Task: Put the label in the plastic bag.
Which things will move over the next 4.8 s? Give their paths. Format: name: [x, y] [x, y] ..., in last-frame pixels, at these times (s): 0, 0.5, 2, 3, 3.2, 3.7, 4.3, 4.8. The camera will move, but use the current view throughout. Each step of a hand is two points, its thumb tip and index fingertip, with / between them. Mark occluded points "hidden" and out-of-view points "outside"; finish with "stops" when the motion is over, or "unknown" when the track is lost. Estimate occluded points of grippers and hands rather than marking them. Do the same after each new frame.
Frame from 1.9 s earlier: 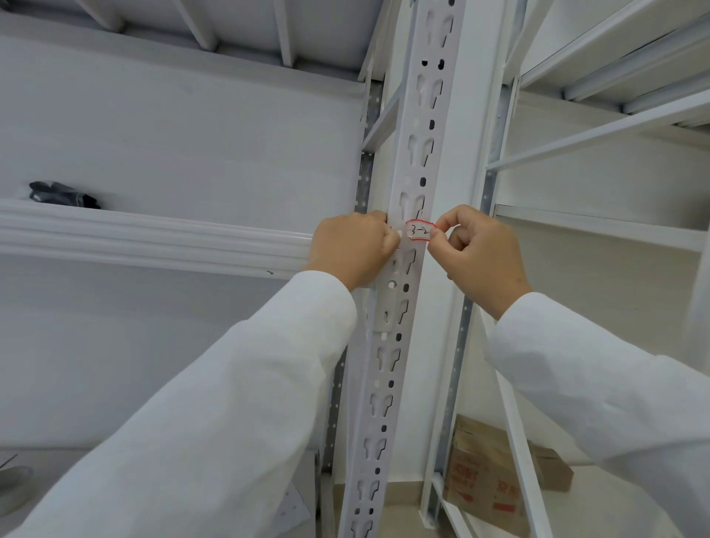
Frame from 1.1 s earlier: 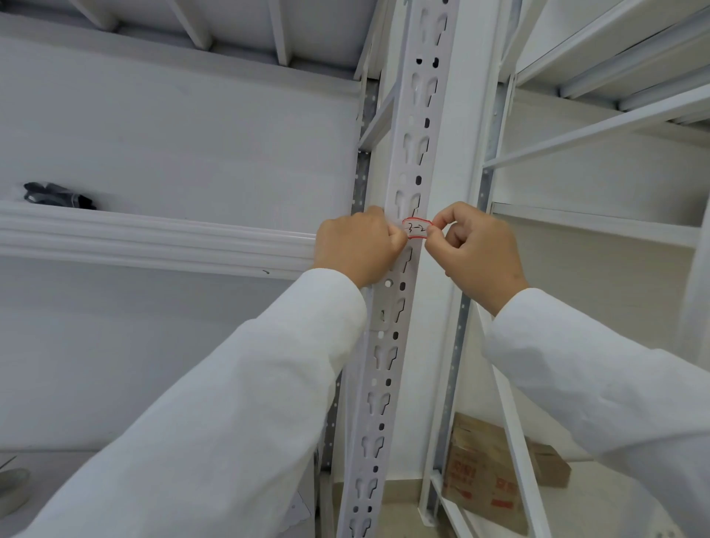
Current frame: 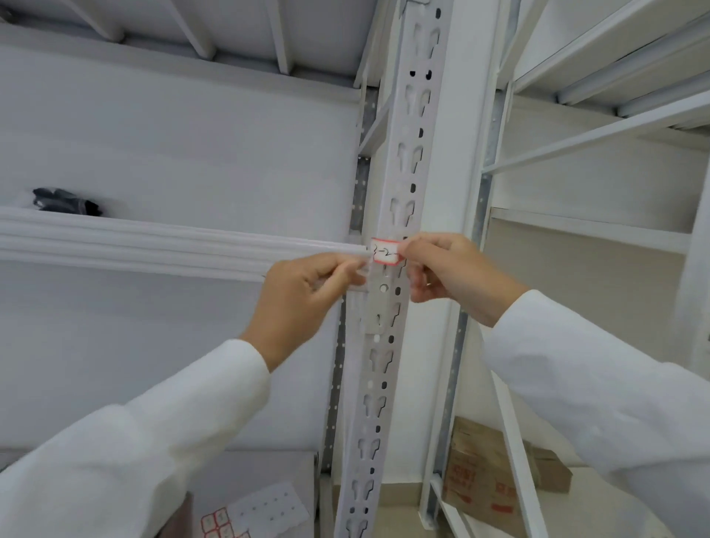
red-bordered label marked 3-2: [385, 251] [230, 415] [127, 507] [128, 505] [131, 502] [131, 502] hidden hidden
white paper sheet of red-bordered labels: [255, 514] [255, 514] [255, 514] [255, 514] [255, 514] [255, 514] [255, 514] outside
left hand: [358, 262]/[375, 264] [216, 427]/[231, 430] [111, 505]/[113, 511] [105, 518]/[105, 502] [91, 510]/[104, 513] [112, 495]/[104, 507] [150, 475]/[150, 484] [184, 475]/[183, 482]
right hand: [396, 247]/[397, 262] [239, 414]/[231, 420] [133, 511]/[132, 517] [209, 473]/[213, 489] [209, 474]/[213, 495] [239, 498]/[246, 502] outside/[257, 513] [259, 536]/outside

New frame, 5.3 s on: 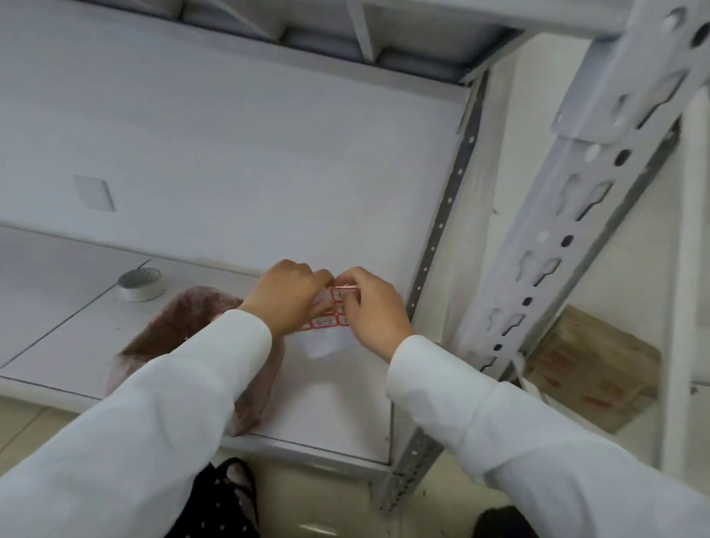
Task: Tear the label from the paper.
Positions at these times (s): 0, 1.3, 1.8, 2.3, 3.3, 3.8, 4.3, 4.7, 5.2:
white paper sheet of red-bordered labels: [328, 322] [382, 380] [368, 390] [369, 392] [360, 358] [365, 362] [358, 363] stops
red-bordered label marked 3-3: [344, 294] [354, 298] [349, 307] [350, 309] [342, 285] [345, 282] [346, 282] [344, 284] [348, 290]
left hand: [331, 301]/[315, 295] [335, 274]/[331, 304] [337, 281]/[323, 310] [337, 287]/[327, 313] [337, 270]/[340, 263] [352, 275]/[339, 284] [342, 277]/[330, 283] [343, 264]/[335, 261] [349, 273]/[344, 272]
right hand: [351, 288]/[335, 278] [355, 289]/[349, 286] [350, 296]/[340, 293] [351, 297]/[343, 295] [349, 295]/[342, 296] [353, 289]/[342, 293] [342, 293]/[339, 295] [355, 288]/[343, 294] [368, 294]/[351, 305]

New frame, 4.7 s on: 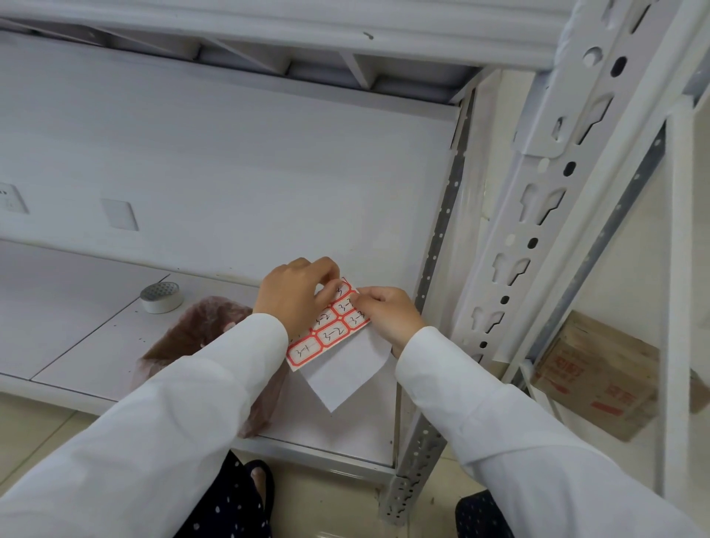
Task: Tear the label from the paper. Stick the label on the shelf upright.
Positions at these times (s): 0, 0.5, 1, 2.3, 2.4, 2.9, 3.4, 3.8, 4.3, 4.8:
white paper sheet of red-bordered labels: [336, 346] [338, 349] [336, 351] [394, 369] stops
red-bordered label marked 3-3: [341, 289] [345, 295] [338, 267] [327, 291] [319, 270] [429, 174] outside outside outside outside
left hand: [340, 271]/[334, 269] [347, 279]/[342, 279] [326, 256]/[326, 257] [322, 281]/[319, 279] [321, 266]/[315, 263] [429, 158]/[452, 156] outside outside outside outside
right hand: [351, 293]/[340, 299] [365, 299]/[350, 309] [371, 310]/[358, 327] [320, 274]/[324, 286] [328, 257]/[330, 261] [432, 158]/[452, 169] outside outside outside outside

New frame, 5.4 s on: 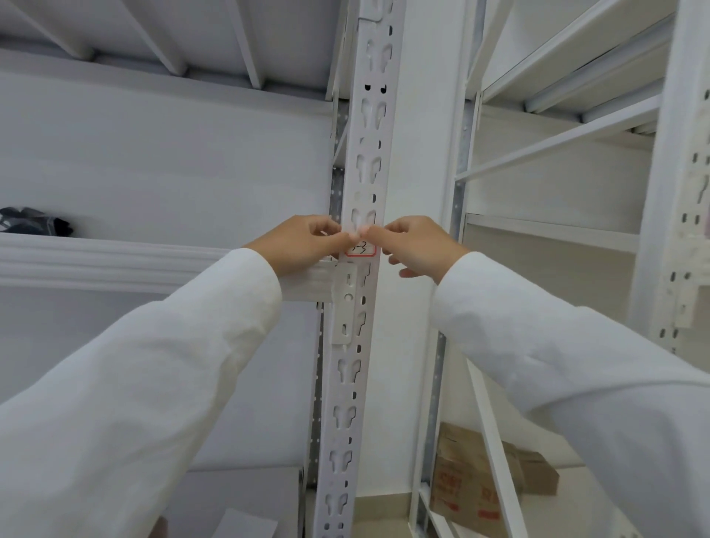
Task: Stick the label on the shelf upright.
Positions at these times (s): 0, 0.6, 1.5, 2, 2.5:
left hand: [358, 234]/[351, 247] [355, 238]/[353, 243] [347, 247]/[357, 241] [356, 235]/[351, 248] [345, 233]/[347, 253]
right hand: [361, 226]/[379, 248] [368, 232]/[360, 247] [366, 248]/[357, 254] [368, 237]/[362, 255] [344, 251]/[363, 257]

